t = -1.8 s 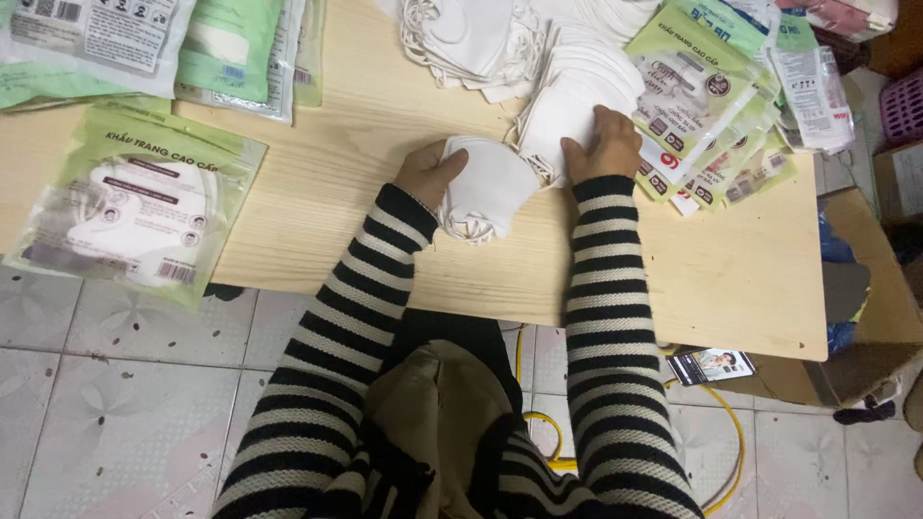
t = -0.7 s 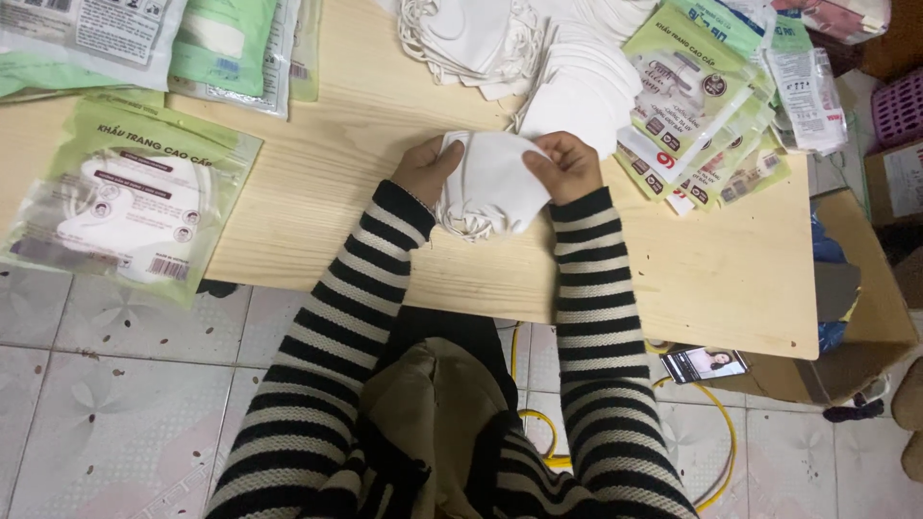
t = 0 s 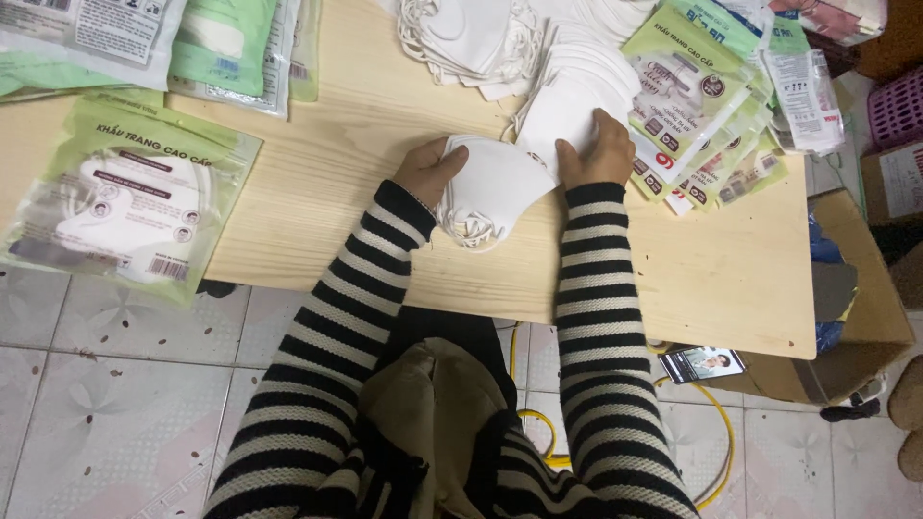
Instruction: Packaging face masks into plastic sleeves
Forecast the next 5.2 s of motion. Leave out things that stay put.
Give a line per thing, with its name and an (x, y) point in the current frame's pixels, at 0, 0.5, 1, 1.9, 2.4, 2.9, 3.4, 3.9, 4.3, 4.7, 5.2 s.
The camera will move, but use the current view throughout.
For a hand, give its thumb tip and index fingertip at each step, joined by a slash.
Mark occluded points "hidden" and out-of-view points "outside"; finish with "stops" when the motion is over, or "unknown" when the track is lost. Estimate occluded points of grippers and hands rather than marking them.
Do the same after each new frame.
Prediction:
white face mask: (562, 118) (592, 109) (502, 177) (493, 180) (492, 179) hidden hidden hidden hidden hidden hidden
white face mask: hidden hidden (566, 115) (566, 115) (564, 121) (554, 161) (491, 182) (495, 182) (496, 182) (494, 181) hidden
white face mask: hidden hidden hidden hidden hidden hidden (570, 115) (570, 115) (570, 115) (579, 117) (498, 178)
right hand: (562, 142)/(598, 111) (633, 121)/(640, 123) (525, 153)/(535, 147) (569, 148)/(613, 111) (597, 132)/(602, 132) (590, 128)/(593, 126) (519, 152)/(523, 152) (572, 145)/(613, 113) (570, 146)/(611, 113) (623, 120)/(632, 122) (527, 162)/(538, 155)

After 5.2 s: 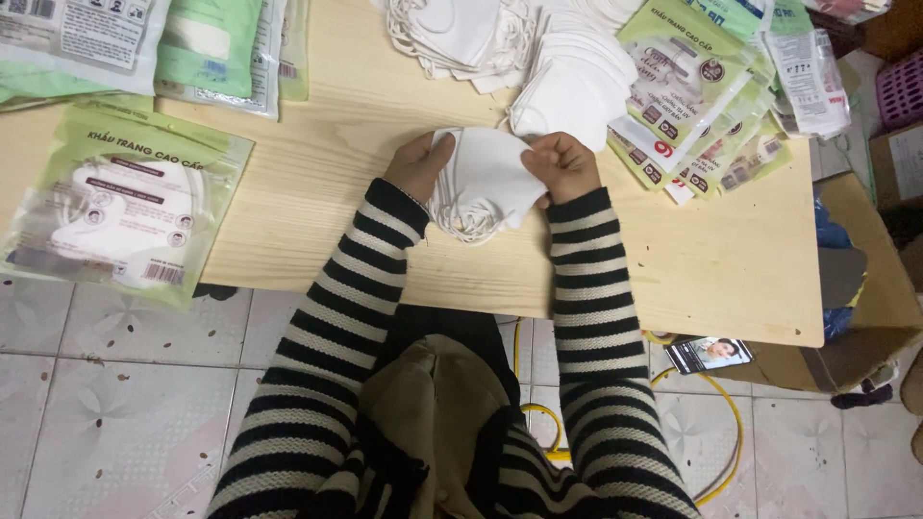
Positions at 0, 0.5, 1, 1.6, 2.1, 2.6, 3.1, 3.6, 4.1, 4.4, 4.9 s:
stack of white face masks: (476, 187) (485, 180) (483, 174) (473, 187) (483, 175) (483, 170) (478, 183) (486, 174) (487, 172) (488, 172) (475, 179)
white face mask: (565, 104) (565, 104) (562, 111) (502, 162) (490, 165) (487, 160) hidden hidden hidden hidden hidden
white face mask: hidden hidden hidden (564, 100) (564, 100) (567, 104) (501, 161) (495, 164) (494, 164) (494, 165) hidden
white face mask: hidden hidden hidden hidden hidden hidden (565, 96) (565, 96) (556, 106) (562, 107) (515, 163)
left hand: (453, 135)/(460, 133) (456, 155)/(443, 95) (457, 144)/(472, 133) (459, 135)/(465, 133) (454, 137)/(455, 140) (451, 133)/(455, 128) (454, 134)/(458, 124) (457, 138)/(457, 125) (455, 137)/(459, 133) (454, 138)/(458, 139) (454, 137)/(462, 142)
right hand: (522, 155)/(533, 148) (577, 133)/(613, 112) (605, 122)/(608, 127) (537, 139)/(548, 133) (575, 137)/(614, 111) (615, 121)/(618, 120) (540, 143)/(547, 137) (552, 123)/(558, 125) (579, 138)/(605, 119) (604, 120)/(613, 116) (556, 145)/(564, 136)

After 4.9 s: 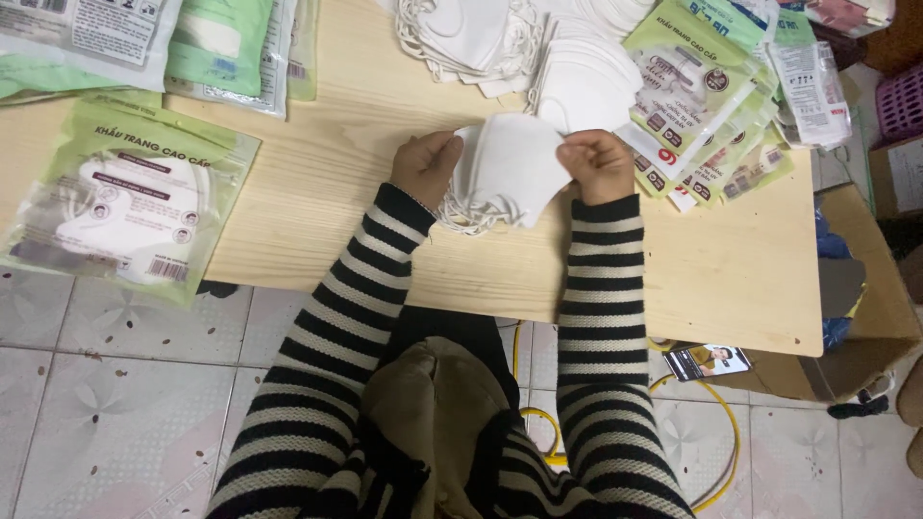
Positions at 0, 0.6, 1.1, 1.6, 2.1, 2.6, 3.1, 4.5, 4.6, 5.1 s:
stack of white face masks: (477, 182) (488, 182) (484, 184) (485, 186) (481, 183) (541, 166) (554, 127) hidden hidden hidden
white face mask: (518, 166) (502, 171) (501, 167) (494, 172) (434, 115) (463, 141) (489, 163) (476, 151) hidden hidden
left hand: (458, 139)/(465, 144) (454, 140)/(463, 147) (454, 135)/(463, 148) (470, 148)/(456, 125) (403, 92)/(387, 96) (436, 131)/(441, 114) (461, 131)/(467, 141) (464, 118)/(469, 125) (476, 117)/(483, 123) (483, 135)/(492, 131)
right hand: (559, 149)/(567, 141) (541, 145)/(551, 139) (545, 146)/(554, 136) (530, 152)/(535, 146) (488, 174)/(514, 136) (558, 171)/(587, 142) (577, 131)/(608, 123) (561, 137)/(574, 130) (546, 140)/(558, 132) (574, 133)/(574, 135)

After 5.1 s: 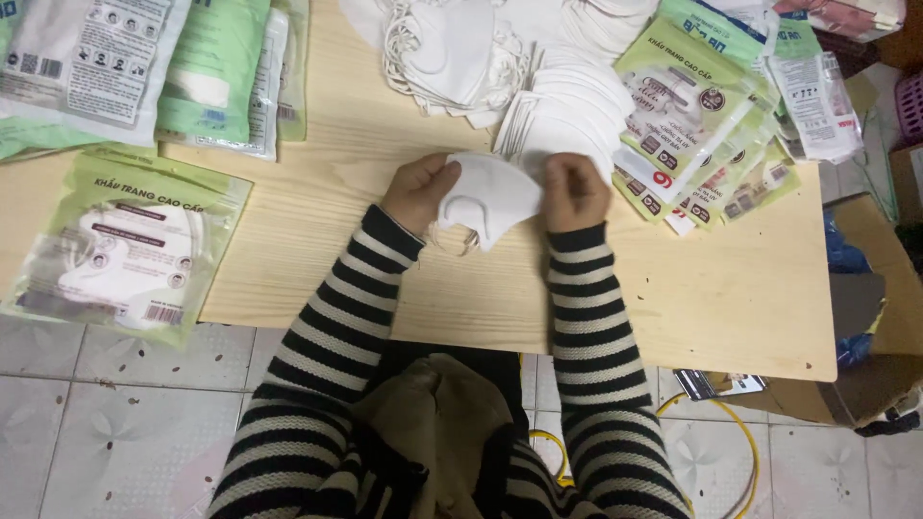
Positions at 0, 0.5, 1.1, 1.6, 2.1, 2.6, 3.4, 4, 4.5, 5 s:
white face mask: (565, 133) (565, 133) (574, 137) (490, 195) (489, 195) (488, 194) hidden hidden hidden hidden
white face mask: hidden hidden hidden (560, 134) (560, 134) (560, 137) (487, 186) (480, 190) (478, 191) hidden
white face mask: hidden hidden hidden hidden hidden hidden (560, 133) (560, 133) (557, 138) (487, 186)
right hand: (550, 156)/(551, 158) (566, 173)/(594, 148) (599, 150)/(622, 148) (506, 194)/(521, 180) (572, 161)/(603, 140) (578, 166)/(607, 144) (533, 162)/(543, 162) (566, 166)/(608, 133) (598, 150)/(607, 151) (523, 176)/(531, 176)

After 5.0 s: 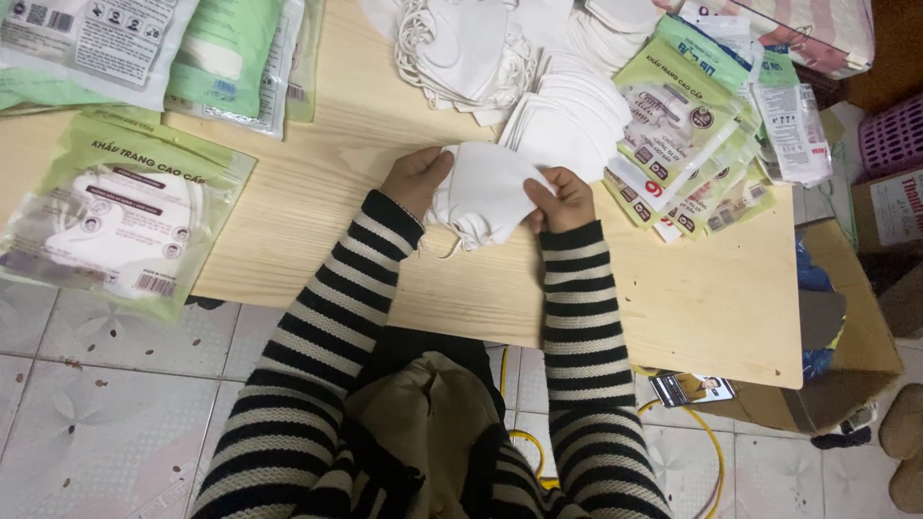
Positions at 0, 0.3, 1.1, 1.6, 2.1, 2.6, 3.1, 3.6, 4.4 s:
white face mask: (560, 137) (560, 137) (587, 129) (495, 187) (487, 189) (485, 190) hidden hidden hidden
white face mask: hidden hidden hidden (556, 137) (556, 137) (553, 146) (542, 166) (484, 191) (483, 194)
right hand: (526, 180)/(534, 180) (518, 176)/(524, 177) (634, 158)/(632, 165) (536, 181)/(542, 177) (572, 160)/(593, 156) (592, 158)/(601, 158) (580, 163)/(586, 162) (532, 169)/(540, 171) (585, 163)/(593, 166)

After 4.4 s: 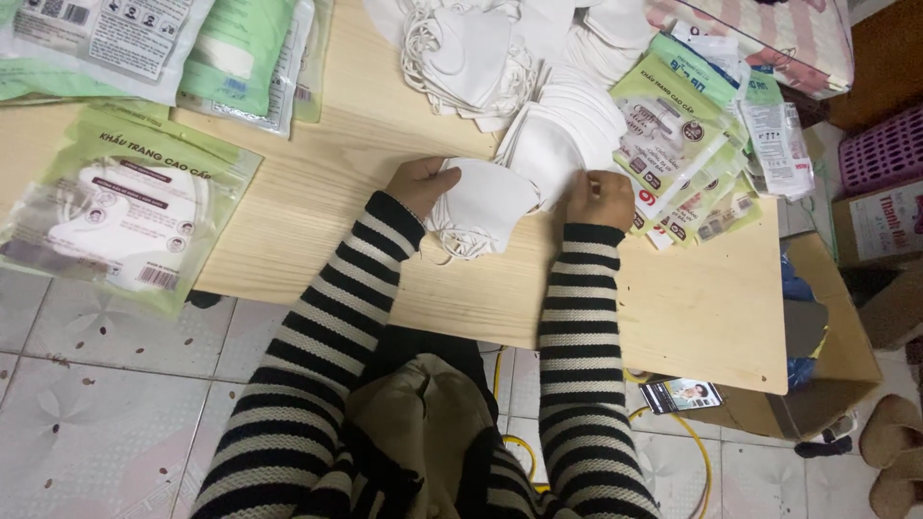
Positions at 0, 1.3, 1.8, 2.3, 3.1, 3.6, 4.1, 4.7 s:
white face mask: (545, 151) (489, 195) (482, 193) (465, 159) (481, 163) (488, 190) (481, 179) hidden
white face mask: hidden (529, 166) (521, 164) (564, 156) (558, 144) (558, 144) (559, 137) (524, 195)
stack of white face masks: (477, 208) (475, 207) (475, 203) (463, 169) (478, 171) (483, 198) (478, 186) (501, 198)
left hand: (462, 168)/(462, 153) (452, 159)/(458, 151) (453, 174)/(450, 148) (428, 155)/(416, 114) (443, 149)/(454, 156) (463, 157)/(462, 166) (459, 150)/(464, 144) (462, 160)/(443, 189)
right hand: (581, 174)/(589, 177) (540, 178)/(547, 180) (501, 198)/(530, 181) (575, 177)/(580, 167) (475, 203)/(472, 208) (555, 171)/(601, 144) (582, 140)/(595, 135) (563, 183)/(561, 184)

